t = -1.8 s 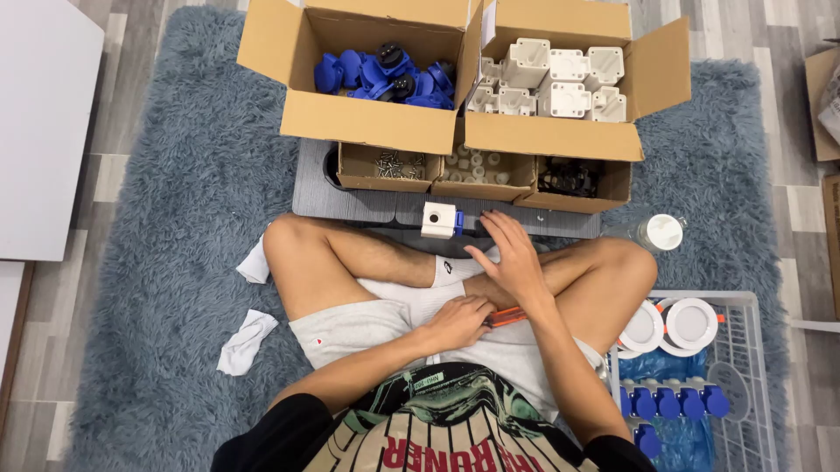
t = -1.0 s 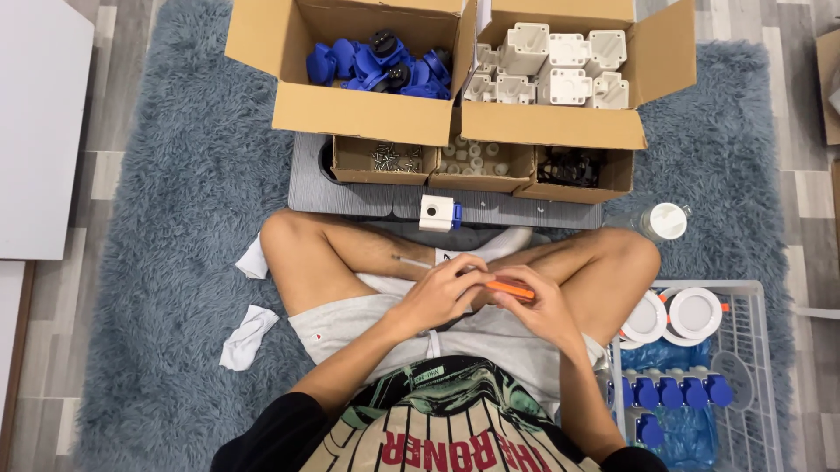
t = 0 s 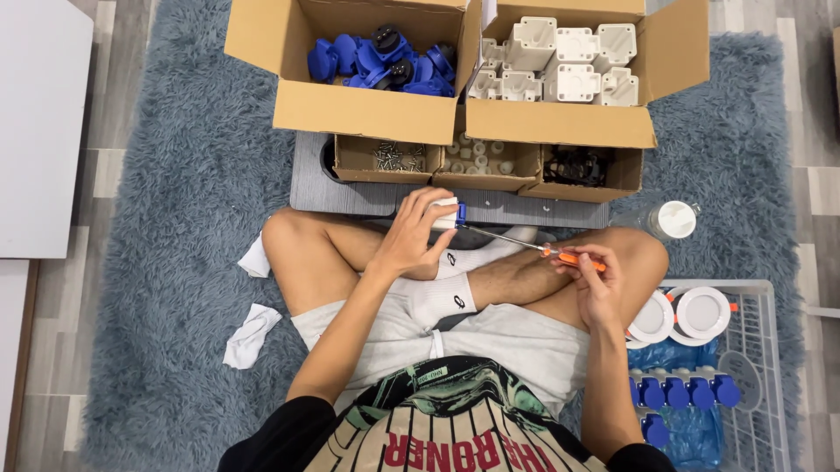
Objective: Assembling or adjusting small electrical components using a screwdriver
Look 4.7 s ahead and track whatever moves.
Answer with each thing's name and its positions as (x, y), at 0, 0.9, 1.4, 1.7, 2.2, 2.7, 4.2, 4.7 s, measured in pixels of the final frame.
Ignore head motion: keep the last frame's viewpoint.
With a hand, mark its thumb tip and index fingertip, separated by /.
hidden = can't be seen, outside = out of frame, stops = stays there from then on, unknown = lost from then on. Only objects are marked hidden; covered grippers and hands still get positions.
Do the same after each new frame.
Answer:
right hand: (587, 255)/(581, 248) (584, 250)/(576, 241) (567, 253)/(565, 241) (572, 245)/(554, 243) (552, 260)/(556, 241) (556, 251)/(558, 241) stops

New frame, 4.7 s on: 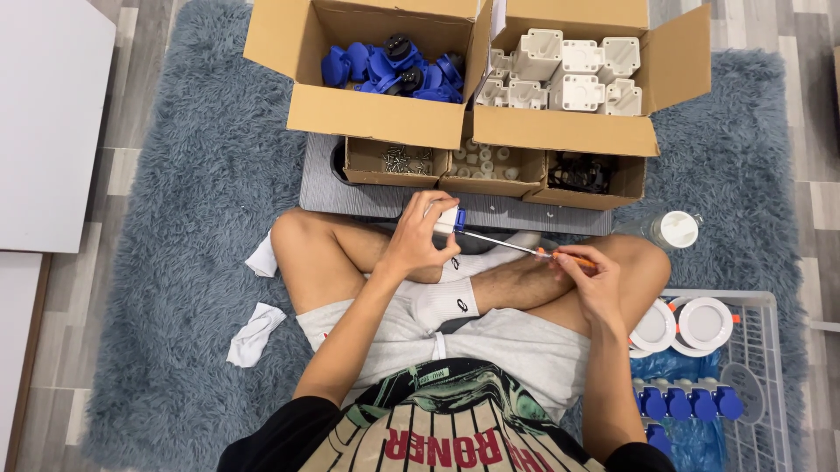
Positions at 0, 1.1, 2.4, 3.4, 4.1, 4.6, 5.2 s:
left hand: (452, 238)/(460, 201) (451, 237)/(458, 201) (454, 235)/(458, 202) (456, 234)/(458, 202) (459, 231)/(461, 199) (453, 221)/(461, 217) (428, 194)/(428, 190)
right hand: (559, 256)/(561, 246) (560, 259)/(561, 250) (569, 252)/(557, 251) (566, 260)/(563, 251) (571, 267)/(574, 254) (574, 262)/(574, 251) (578, 257)/(577, 243)

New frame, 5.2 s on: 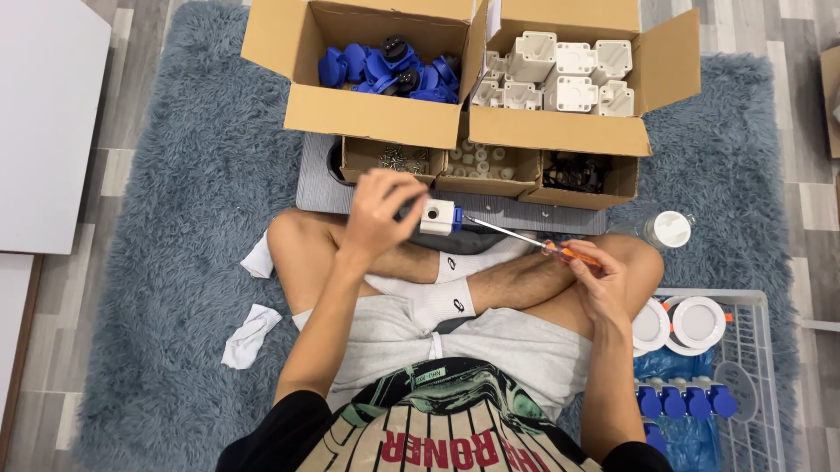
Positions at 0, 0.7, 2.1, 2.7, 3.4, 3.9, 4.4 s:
orange-handled screwdriver: (537, 243) (534, 235) (526, 240) (522, 244) stops
left hand: (425, 194)/(425, 190) (445, 234)/(453, 196) (455, 227)/(451, 222) (452, 225)/(454, 214) stops
right hand: (573, 258)/(572, 244) (583, 245)/(578, 237) (570, 243)/(564, 237) (562, 245)/(553, 241) (554, 248)/(549, 243) stops

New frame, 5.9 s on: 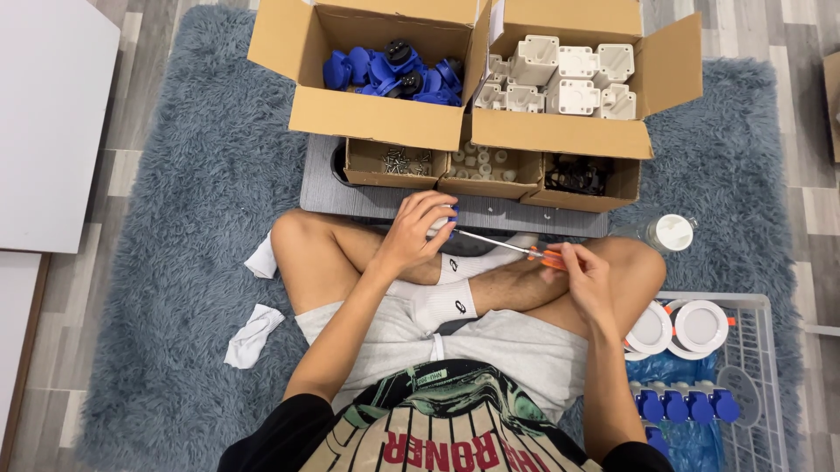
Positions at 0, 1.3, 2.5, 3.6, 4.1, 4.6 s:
right hand: (563, 248)/(549, 246) (553, 257)/(555, 248) (549, 264)/(556, 248) (564, 250)/(552, 247) (572, 252)/(563, 247) (578, 251)/(567, 245)

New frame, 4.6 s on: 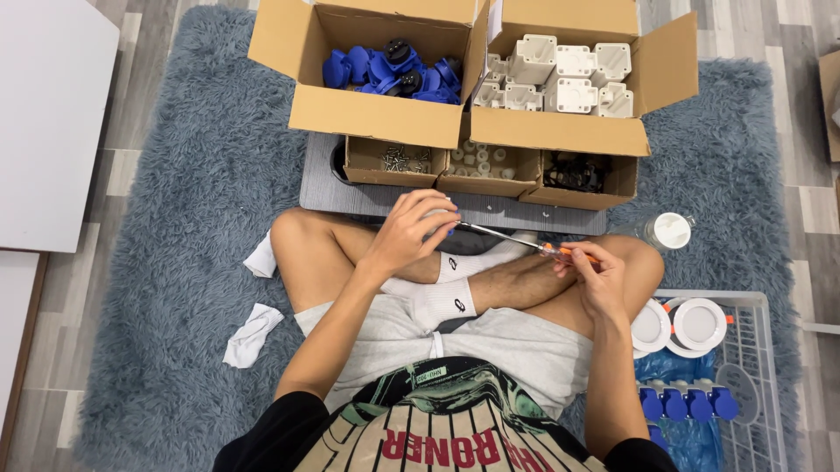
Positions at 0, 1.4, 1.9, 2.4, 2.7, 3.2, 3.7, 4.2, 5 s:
left hand: (452, 222)/(456, 219) (447, 230)/(453, 196) (447, 228)/(453, 204) (450, 234)/(452, 220) stops
right hand: (576, 248)/(565, 243) (578, 246)/(571, 234) (581, 243)/(572, 235) (577, 245)/(568, 239) (578, 246)/(569, 240) (572, 251)/(566, 242) (556, 252)/(552, 243) (558, 245)/(551, 241) (550, 254)/(553, 239)

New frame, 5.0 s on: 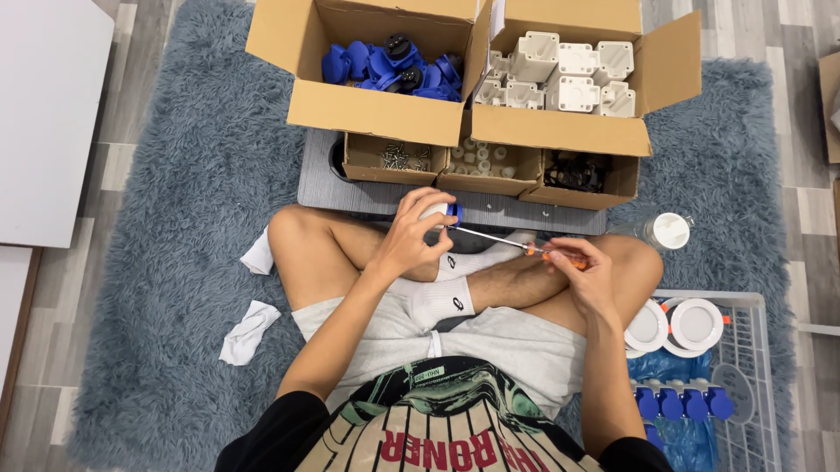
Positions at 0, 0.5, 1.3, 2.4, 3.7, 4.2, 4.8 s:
left hand: (445, 231)/(455, 223) (445, 231)/(455, 223) (450, 229)/(454, 219) (437, 209)/(435, 190) (455, 231)/(455, 222) stops
right hand: (550, 254)/(553, 239) (549, 252)/(551, 241) (560, 256)/(561, 247) (568, 257)/(566, 247) (578, 253)/(570, 245) (574, 254)/(568, 246) (557, 255)/(556, 245)

